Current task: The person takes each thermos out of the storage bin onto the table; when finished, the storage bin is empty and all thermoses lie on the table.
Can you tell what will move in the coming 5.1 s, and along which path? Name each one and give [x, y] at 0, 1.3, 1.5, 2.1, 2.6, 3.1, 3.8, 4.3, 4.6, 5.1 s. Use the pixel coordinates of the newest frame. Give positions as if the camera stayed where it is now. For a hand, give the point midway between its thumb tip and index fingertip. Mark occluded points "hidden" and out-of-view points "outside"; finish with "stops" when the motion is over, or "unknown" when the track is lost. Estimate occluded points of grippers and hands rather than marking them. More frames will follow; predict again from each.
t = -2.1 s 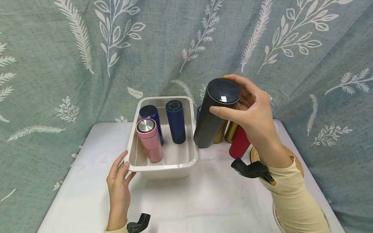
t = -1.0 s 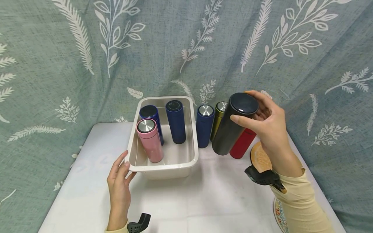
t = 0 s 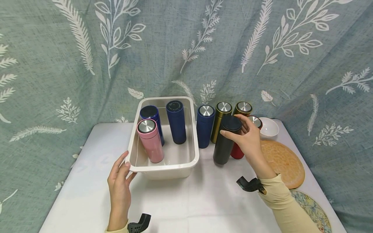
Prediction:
left hand: [121, 156] [121, 156] [121, 156] [121, 156] [121, 156] [121, 156] [121, 156] [115, 143] [124, 130] [136, 123]
right hand: [221, 123] [218, 122] [219, 122] [219, 122] [220, 122] [221, 121] [215, 125] [196, 143] [191, 150] [189, 152]

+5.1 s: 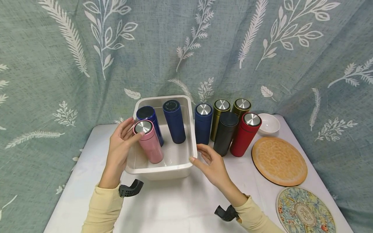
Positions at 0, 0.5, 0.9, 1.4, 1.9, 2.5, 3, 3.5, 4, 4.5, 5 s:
pink thermos: [150, 142] [150, 142] [150, 142] [150, 142] [150, 142] [147, 133] [161, 119] [186, 117] [203, 118] [207, 131] [207, 138]
left hand: [131, 125] [134, 124] [138, 128] [140, 127] [138, 127] [132, 117] [142, 103] [172, 97] [193, 99] [205, 113] [204, 127]

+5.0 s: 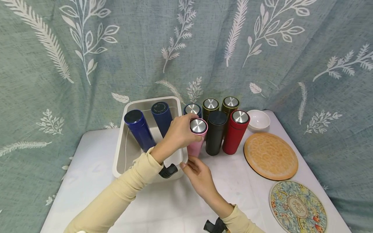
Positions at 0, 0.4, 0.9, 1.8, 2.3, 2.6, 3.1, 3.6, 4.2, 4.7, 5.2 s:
left hand: [193, 127] [193, 129] [194, 129] [191, 128] [176, 108] [163, 101] [158, 105] [158, 109] [158, 110] [159, 110] [156, 106]

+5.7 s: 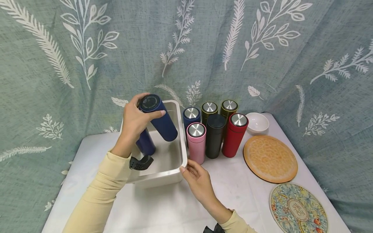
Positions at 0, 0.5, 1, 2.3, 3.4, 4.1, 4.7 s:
matte navy thermos with printed end: [161, 119] [160, 112] [172, 114] [221, 151] [220, 156] [219, 156] [215, 152]
left hand: [150, 103] [147, 94] [159, 92] [219, 137] [218, 144] [218, 141] [178, 130]
right hand: [175, 164] [176, 163] [175, 164] [175, 171] [173, 172] [173, 173] [172, 170]

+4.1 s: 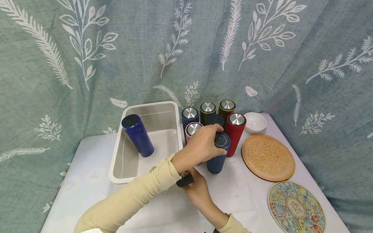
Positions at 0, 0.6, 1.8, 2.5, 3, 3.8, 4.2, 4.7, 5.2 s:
matte navy thermos with printed end: [218, 154] [209, 148] stops
left hand: [217, 140] [177, 129] [108, 161] stops
right hand: [172, 173] [171, 170] [179, 164] [167, 145] [149, 130] [137, 110] [133, 113] [128, 119] [125, 126]

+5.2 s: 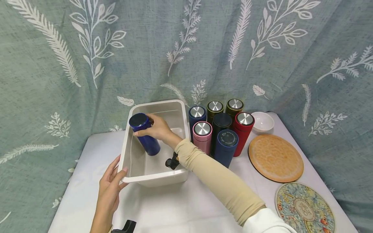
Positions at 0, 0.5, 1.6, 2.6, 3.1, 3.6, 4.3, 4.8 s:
glossy blue thermos with black top: [146, 135] [146, 135] [147, 136] [144, 116] [160, 109] [192, 121] [249, 141] [266, 150]
right hand: [132, 124] [133, 125] [134, 125] [132, 103] [150, 98] [186, 112] [250, 132] [266, 142]

